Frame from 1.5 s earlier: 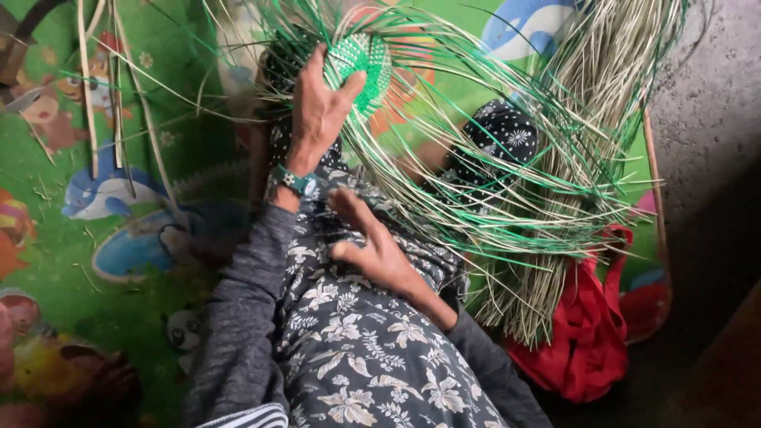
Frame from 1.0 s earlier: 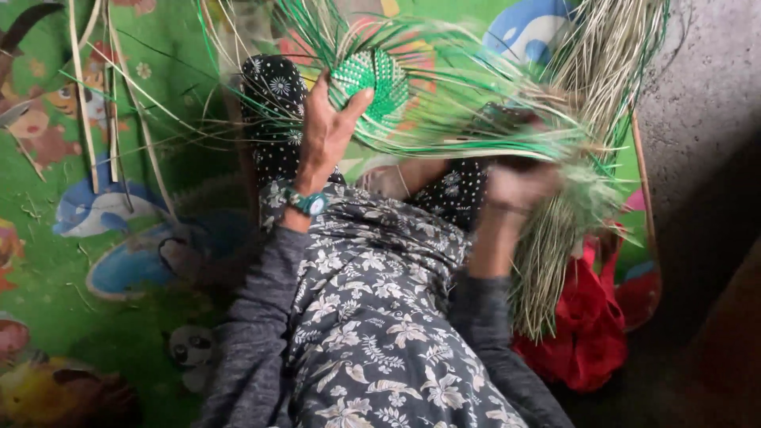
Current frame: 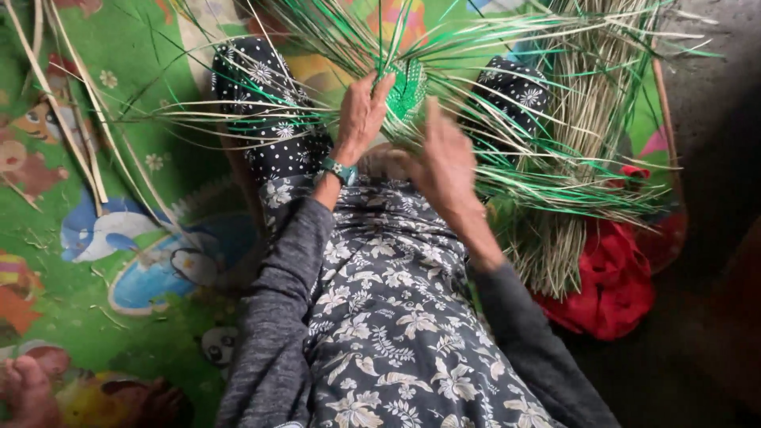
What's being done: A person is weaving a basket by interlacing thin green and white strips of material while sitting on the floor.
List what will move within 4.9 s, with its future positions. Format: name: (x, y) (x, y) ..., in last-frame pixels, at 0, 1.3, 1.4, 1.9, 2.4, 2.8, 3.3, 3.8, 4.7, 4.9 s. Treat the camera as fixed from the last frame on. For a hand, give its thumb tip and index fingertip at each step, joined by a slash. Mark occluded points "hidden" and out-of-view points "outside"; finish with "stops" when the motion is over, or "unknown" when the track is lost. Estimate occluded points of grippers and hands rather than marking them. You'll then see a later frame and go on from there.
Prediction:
left hand: (391, 77)/(393, 87) outside outside (370, 93)/(372, 78) (372, 129)/(371, 100) (379, 131)/(374, 93) (385, 126)/(370, 84) (394, 120)/(376, 88) (377, 119)/(373, 93) (377, 117)/(373, 99)
right hand: (431, 157)/(438, 95) (417, 151)/(400, 102) (414, 147)/(401, 103) (387, 140)/(405, 125) (381, 135)/(394, 127) (396, 145)/(407, 135) (394, 135)/(404, 129) (394, 134)/(406, 124) (576, 53)/outside (424, 83)/(404, 6)

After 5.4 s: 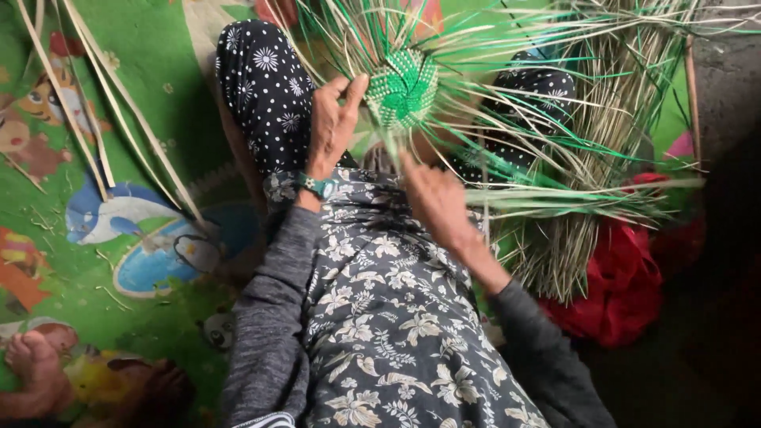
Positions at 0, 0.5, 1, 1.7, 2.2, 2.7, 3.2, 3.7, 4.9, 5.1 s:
left hand: (366, 79)/(353, 105) (369, 90)/(366, 80) (374, 107)/(368, 88) (375, 106)/(371, 85) (373, 99)/(369, 103) (374, 103)/(366, 115) (373, 95)/(370, 98) (375, 87)/(374, 92) stops
right hand: (413, 172)/(407, 142) (398, 175)/(420, 132) (373, 114)/(385, 82) (388, 152)/(381, 137) (385, 155)/(377, 137) (627, 127)/(655, 104) (431, 113)/(444, 69) (388, 127)/(405, 88) (392, 96)/(394, 56) (395, 92)/(392, 51)

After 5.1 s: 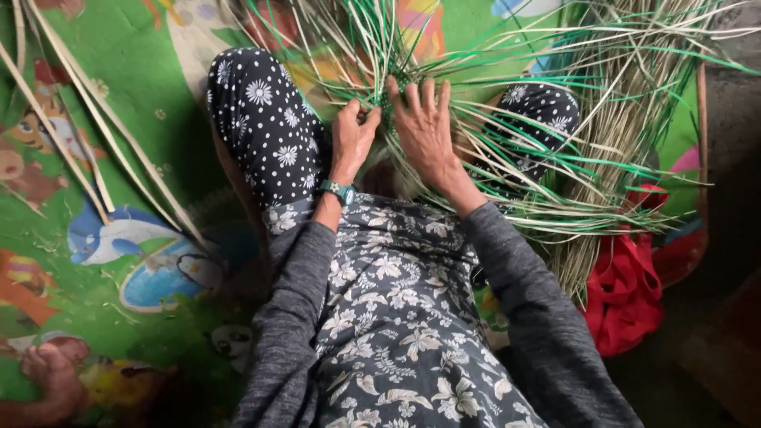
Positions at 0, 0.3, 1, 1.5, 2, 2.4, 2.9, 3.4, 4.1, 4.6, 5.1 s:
green and white partly woven basket: (404, 101) (405, 98) (425, 103) (416, 101) (417, 106) (426, 101) stops
left hand: (376, 112)/(372, 118) (379, 112)/(378, 111) (401, 114)/(405, 126) (387, 109)/(384, 125) (387, 114)/(381, 119) (400, 113)/(393, 122) (393, 118)/(395, 113) (385, 113)/(394, 116) (393, 131)/(391, 130) (392, 125)/(386, 129) (384, 122)/(379, 121)
right hand: (394, 116)/(391, 78) (402, 130)/(408, 86) (420, 198)/(472, 127) (448, 205)/(465, 153) (466, 230)/(482, 182) (436, 151)/(449, 119) (451, 154)/(447, 136) (392, 153)/(410, 140) (396, 143)/(408, 130) stops

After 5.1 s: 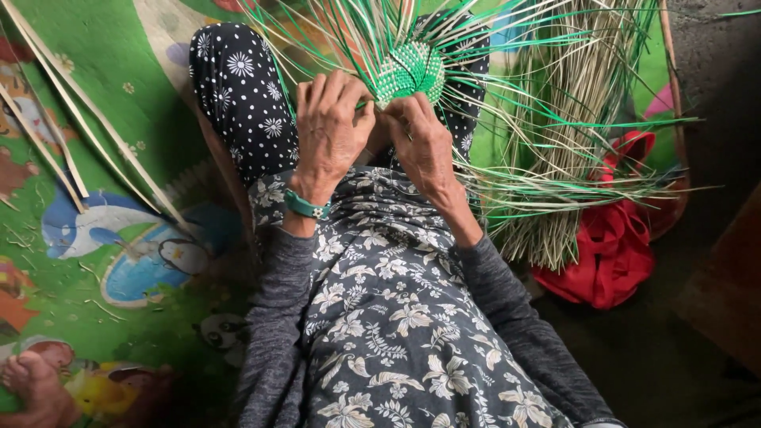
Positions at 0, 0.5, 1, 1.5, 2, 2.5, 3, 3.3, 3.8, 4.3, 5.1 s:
green and white partly woven basket: (409, 77) (409, 78) (406, 79) (404, 79) (401, 76) (399, 76) (389, 82) (393, 84) (399, 85) stops
left hand: (367, 100)/(362, 99) (370, 103)/(365, 102) (377, 98)/(376, 101) (374, 94)/(369, 91) (369, 88)/(360, 83) (373, 83)/(348, 60) (344, 94)/(338, 71) (363, 161)/(358, 138) (364, 95)/(355, 108) (368, 109)/(363, 96) (369, 106)/(372, 107)
right hand: (386, 121)/(390, 112) (380, 118)/(387, 115) (379, 119)/(383, 116) (377, 119)/(382, 116) (373, 102)/(360, 81) (364, 89)/(372, 83) (299, 144)/(287, 111) (405, 87)/(405, 86) (409, 115)/(405, 111) (342, 79)/(345, 82) (393, 114)/(388, 119)

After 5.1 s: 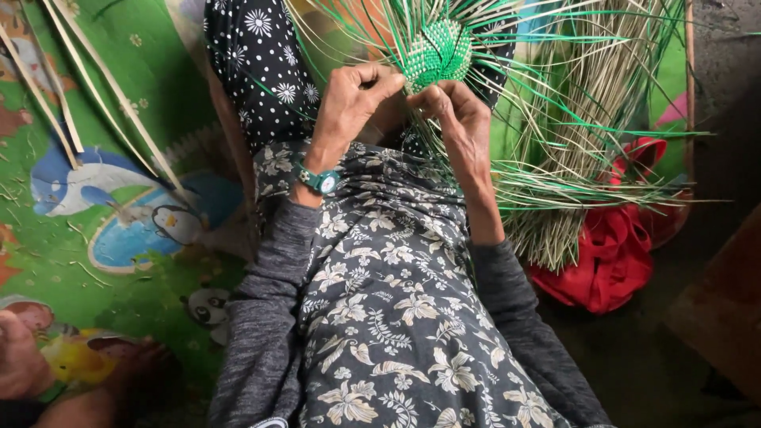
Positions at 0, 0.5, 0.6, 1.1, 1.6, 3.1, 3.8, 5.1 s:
left hand: (400, 82)/(402, 84) (394, 79)/(389, 90) (395, 80)/(392, 87) (400, 82)/(392, 87) (409, 81)/(401, 76) (398, 80)/(394, 89) (411, 80)/(397, 101) (400, 84)/(397, 90)
right hand: (429, 93)/(420, 98) (440, 85)/(440, 93) (422, 95)/(427, 98) (408, 98)/(415, 102) (398, 62)/(399, 65) (435, 97)/(435, 100) (527, 161)/(607, 132) (433, 176)/(461, 129)

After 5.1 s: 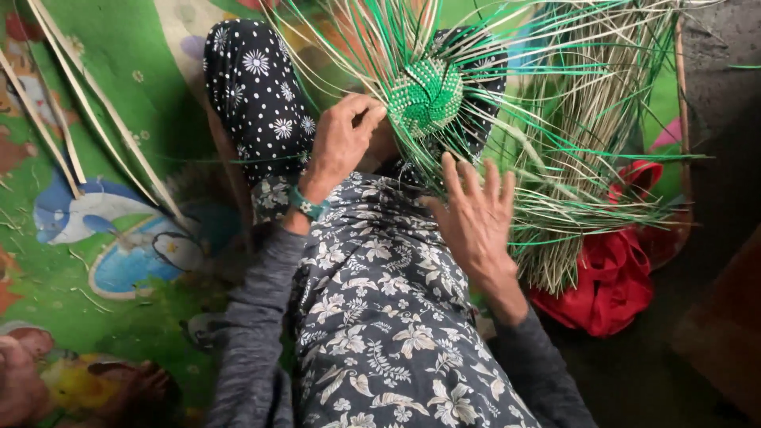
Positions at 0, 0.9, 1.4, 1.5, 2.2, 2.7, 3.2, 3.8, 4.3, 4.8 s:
green and white partly woven basket: (424, 95) (428, 86) (431, 85) (431, 83) (433, 80) (417, 85) (415, 94) (419, 89) (416, 87) (417, 82)
left hand: (389, 109)/(386, 115) (384, 105)/(390, 103) (396, 102)/(399, 92) (394, 101)/(392, 96) (398, 89)/(360, 31) (394, 137)/(353, 83) (379, 85)/(362, 106) (385, 92)/(370, 113) (384, 98)/(381, 109) (385, 98)/(383, 103)
right hand: (423, 195)/(448, 151) (405, 125)/(415, 130) (405, 125)/(413, 123) (405, 120)/(416, 105) (397, 92)/(397, 91) (284, 143)/(277, 135) (434, 126)/(432, 120) (402, 151)/(409, 145) (386, 131)/(408, 110) (392, 118)/(404, 112)

